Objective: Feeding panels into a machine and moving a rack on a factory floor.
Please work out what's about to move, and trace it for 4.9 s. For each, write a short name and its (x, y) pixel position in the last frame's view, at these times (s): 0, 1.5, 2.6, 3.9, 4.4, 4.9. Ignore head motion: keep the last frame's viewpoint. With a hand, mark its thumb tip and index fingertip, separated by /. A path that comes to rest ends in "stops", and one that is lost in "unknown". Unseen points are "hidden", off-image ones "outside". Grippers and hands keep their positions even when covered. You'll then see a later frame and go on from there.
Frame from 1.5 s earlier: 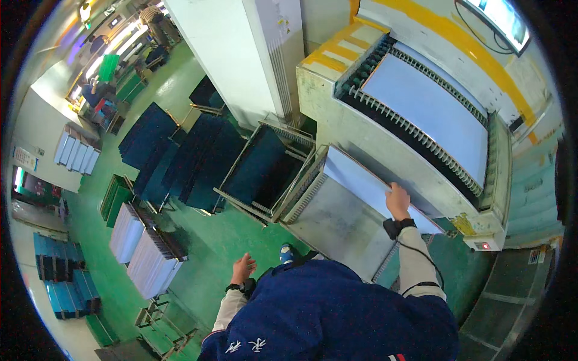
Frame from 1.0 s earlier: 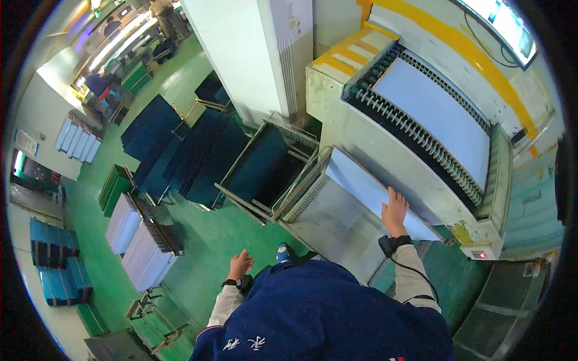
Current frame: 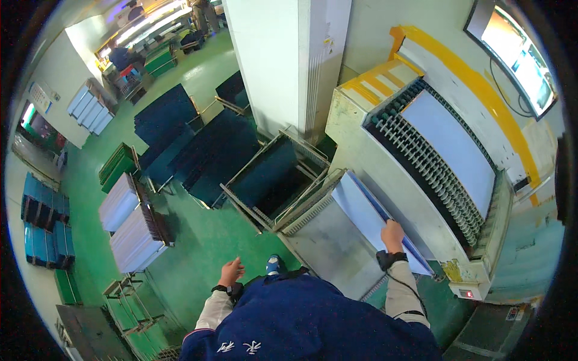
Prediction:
light blue panel: (374, 223) (442, 180) (427, 180) (434, 165) (434, 147) (435, 145)
right hand: (384, 228)/(388, 227) (441, 256)/(449, 249) (434, 220)/(430, 219) (438, 196)/(432, 195) (435, 189)/(439, 184) (425, 171)/(430, 164)

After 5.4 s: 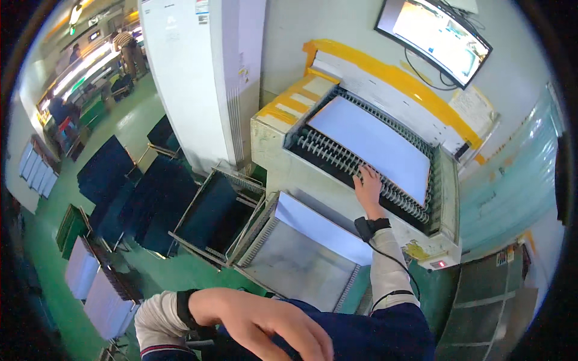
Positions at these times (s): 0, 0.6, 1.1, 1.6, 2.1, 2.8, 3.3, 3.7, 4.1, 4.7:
light blue panel: (372, 144) (378, 139) (384, 139) (389, 125) stops
light blue panel: (322, 227) (322, 227) (322, 227) (322, 227) (328, 233) (394, 171) (372, 185) (376, 172) (375, 169) (384, 138)
left hand: outside (212, 257)/(223, 255) (204, 273)/(214, 276) (195, 299)/(200, 300) (202, 299)/(207, 299) (204, 287)/(209, 289) (204, 287)/(208, 289) (206, 291)/(209, 292) (229, 280)/(230, 283) (268, 286)/(263, 292)
right hand: (356, 178)/(362, 167) (373, 170)/(380, 161) (380, 168)/(387, 162) (336, 220)/(341, 211) (339, 233)/(339, 233) (399, 221)/(399, 217) (372, 216)/(372, 215) (367, 202)/(361, 208) (368, 198)/(361, 204) (353, 213)/(347, 215)

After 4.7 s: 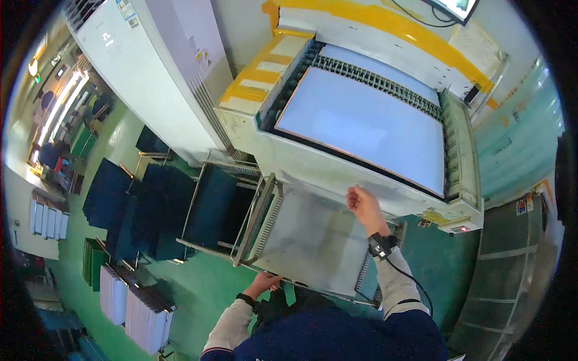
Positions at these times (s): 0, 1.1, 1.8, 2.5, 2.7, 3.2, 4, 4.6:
empty slotted metal rack: (316, 239) (321, 245) (318, 251) (320, 250) (320, 250) (318, 250) (321, 254) (321, 254)
left hand: (282, 278)/(278, 284) (247, 240)/(237, 233) (249, 269)/(241, 268) (248, 268)/(241, 265) (248, 266)/(241, 263) (243, 263)/(236, 260) (245, 259)/(238, 255) (247, 257)/(239, 251)
right hand: (359, 187)/(352, 191) (379, 215)/(382, 218) (378, 229)/(378, 229) (374, 222)/(380, 225) (375, 225)/(378, 227) (373, 223)/(373, 221) (356, 304)/(354, 313) (352, 306)/(355, 312)

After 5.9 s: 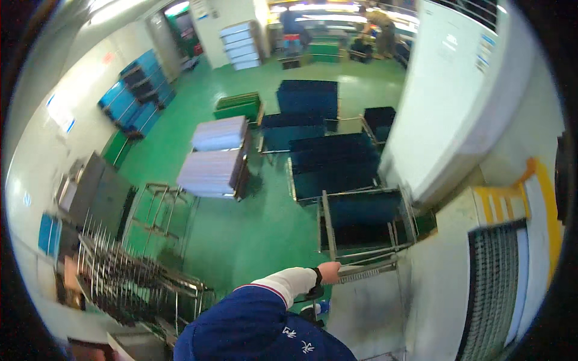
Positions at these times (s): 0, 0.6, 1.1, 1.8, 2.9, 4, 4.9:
empty slotted metal rack: (366, 311) (336, 272) (272, 227) (219, 194) (188, 185) (146, 206) (154, 194)
left hand: (337, 278)/(337, 271) (269, 262)/(269, 258) (207, 247)/(203, 246) (169, 217)/(165, 221) (145, 197)/(143, 201) (138, 222)/(138, 228) (146, 226)/(146, 229)
right hand: (402, 320)/(405, 322) (371, 273)/(376, 274) (338, 234)/(342, 233) (267, 179)/(271, 175) (223, 161)/(228, 159) (145, 179)/(148, 179) (191, 192)/(194, 192)

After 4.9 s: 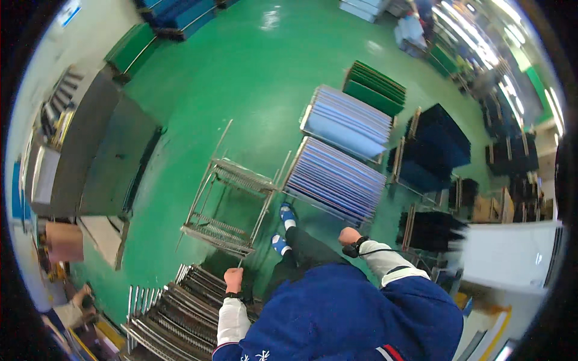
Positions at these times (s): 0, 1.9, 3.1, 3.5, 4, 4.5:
metal rack full of light blue panels: (335, 180) (335, 180) (334, 185) (335, 187) (347, 210) (360, 228)
left hand: (242, 270)/(240, 272) (295, 152)/(290, 160) (293, 153)/(290, 164) (296, 154)/(294, 164) (315, 163)/(311, 173) (356, 153)/(345, 161)
right hand: (341, 241)/(344, 240) (381, 204)/(377, 209) (377, 203)/(372, 204) (373, 211)/(376, 206) (386, 244)/(381, 249) (374, 296)/(369, 292)

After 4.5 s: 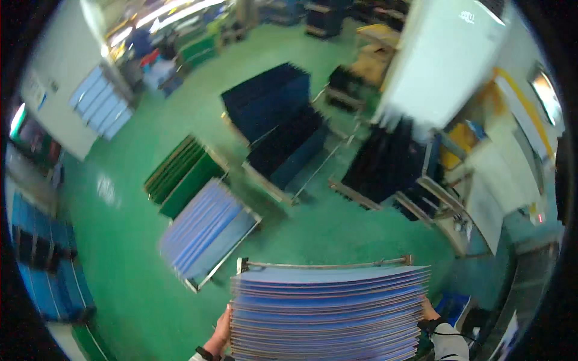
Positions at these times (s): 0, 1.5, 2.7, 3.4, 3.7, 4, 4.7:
metal rack full of light blue panels: (327, 314) (463, 265) (495, 221) (502, 209) (498, 211) (510, 203) (509, 201)
left hand: (227, 306)/(236, 311) (473, 177)/(465, 186) (502, 162)/(499, 170) (498, 163)/(494, 171) (495, 163)/(491, 172) (491, 162)/(488, 169) (444, 242)/(439, 248)
right hand: (419, 296)/(411, 295) (465, 334)/(464, 328) (511, 264)/(509, 261) (518, 232)/(514, 232) (517, 236)/(513, 238) (529, 224)/(527, 228) (520, 221)/(520, 217)

